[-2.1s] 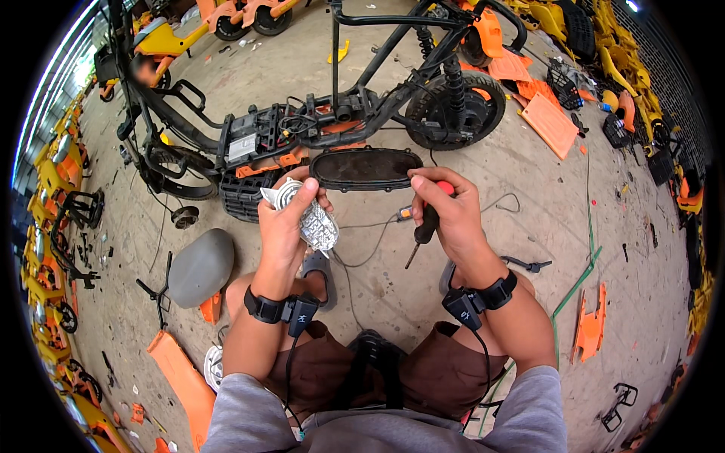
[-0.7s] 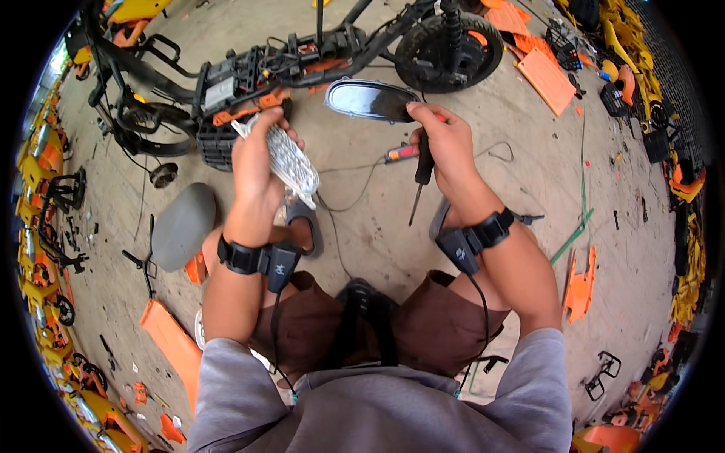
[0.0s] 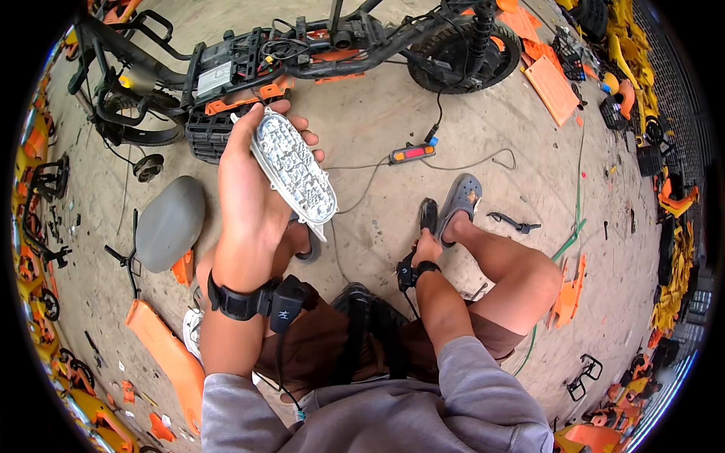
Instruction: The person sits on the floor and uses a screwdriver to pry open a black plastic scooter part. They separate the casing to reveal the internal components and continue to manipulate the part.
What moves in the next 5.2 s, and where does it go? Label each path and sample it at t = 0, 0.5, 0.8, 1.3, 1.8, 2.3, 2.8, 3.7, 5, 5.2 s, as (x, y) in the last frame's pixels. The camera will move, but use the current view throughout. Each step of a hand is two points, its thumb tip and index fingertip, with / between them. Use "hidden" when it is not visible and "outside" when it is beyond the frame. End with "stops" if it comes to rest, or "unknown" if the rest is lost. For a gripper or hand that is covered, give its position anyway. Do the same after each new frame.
white and chrome lamp housing: (290, 168) (307, 167) (308, 168) (308, 169) (316, 169) (326, 168) (332, 163) (339, 144) (315, 149) (322, 141)
red and black screwdriver: (420, 239) (410, 257) (401, 268) (399, 270) (389, 261) (381, 250) (394, 196) (398, 178) (400, 188) (412, 187)
left hand: (253, 110)/(291, 106) (254, 98)/(319, 102) (263, 88)/(325, 104) (259, 86)/(323, 105) (269, 91)/(327, 110) (286, 95)/(334, 114) (288, 90)/(335, 104) (276, 86)/(338, 87) (283, 104)/(292, 75) (310, 100)/(309, 70)
right hand: (424, 228)/(422, 232) (419, 233)/(415, 237) (402, 241)/(401, 243) (394, 242)/(396, 242) (395, 236)/(394, 241) (379, 223)/(382, 230) (362, 159)/(359, 152) (352, 186)/(370, 146) (358, 198)/(364, 180) (365, 186)/(368, 177)

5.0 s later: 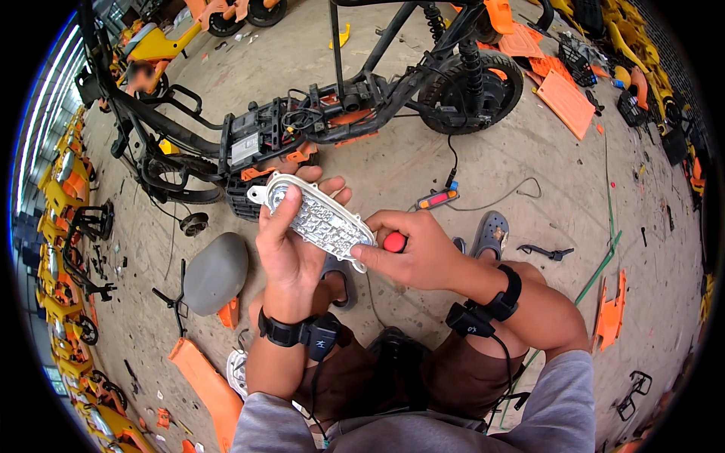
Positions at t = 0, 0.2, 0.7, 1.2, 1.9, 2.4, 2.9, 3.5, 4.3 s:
white and chrome lamp housing: (318, 220) (323, 213) (326, 211) (325, 211) (325, 210) (330, 211) (314, 209) (317, 209) (348, 202)
red and black screwdriver: (395, 243) (405, 242) (409, 240) (408, 239) (408, 237) (402, 228) (373, 221) (367, 233) hidden
left hand: (287, 189)/(293, 161) (304, 186)/(306, 155) (327, 193)/(317, 174) (327, 192)/(317, 174) (328, 192)/(319, 175) (323, 191)/(311, 172) (299, 182)/(291, 168) (310, 185)/(284, 159) (346, 204)/(335, 164)
right hand: (358, 256)/(366, 239) (361, 246)/(368, 237) (366, 240)/(373, 234) (367, 239)/(372, 234) (365, 236)/(369, 230) (360, 235)/(370, 228) (351, 237)/(356, 221) (353, 246)/(362, 214) (395, 211)/(394, 220)

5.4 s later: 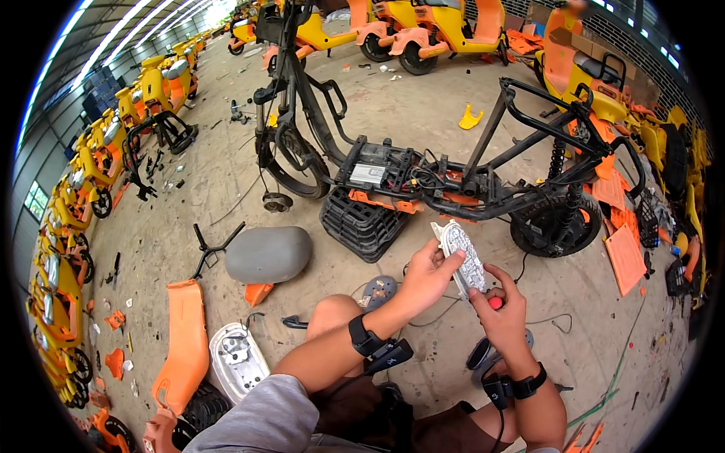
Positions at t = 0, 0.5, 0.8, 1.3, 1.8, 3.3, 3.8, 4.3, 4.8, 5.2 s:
white and chrome lamp housing: (462, 258) (466, 264) (465, 260) (459, 267) (460, 259) (490, 281) (484, 283) (465, 280) (457, 264) (457, 267)
red and black screwdriver: (496, 304) (491, 304) (488, 307) (473, 314) (488, 308) (521, 318) (498, 328) (490, 333) (478, 334) (478, 334)
left hand: (461, 252)/(462, 239) (470, 269)/(469, 254) (471, 276)/(469, 257) (465, 268)/(464, 251) (464, 257)/(463, 236) (477, 306)/(483, 279) (481, 292)/(473, 278) (470, 261)/(470, 251) (463, 250)/(459, 233) (471, 260)/(463, 236)
right hand: (473, 293)/(484, 272) (466, 296)/(480, 270) (465, 296)/(481, 270) (454, 302)/(479, 263) (474, 288)/(483, 272) (539, 265)/(519, 264) (492, 282)/(486, 285) (476, 291)/(471, 286) (465, 288)/(457, 288) (463, 291)/(456, 294)

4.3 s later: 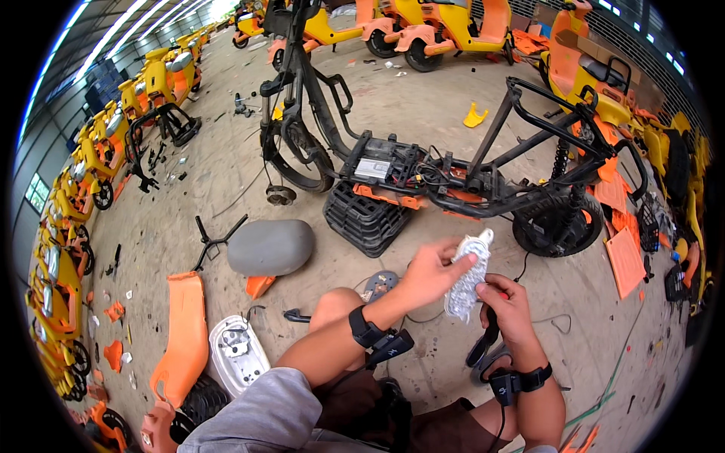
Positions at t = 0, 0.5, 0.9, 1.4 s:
white and chrome lamp housing: (468, 275) (461, 259) stops
left hand: (474, 256)/(473, 247) (467, 245)/(463, 228) stops
right hand: (479, 287)/(474, 282) (468, 283)/(460, 283) stops

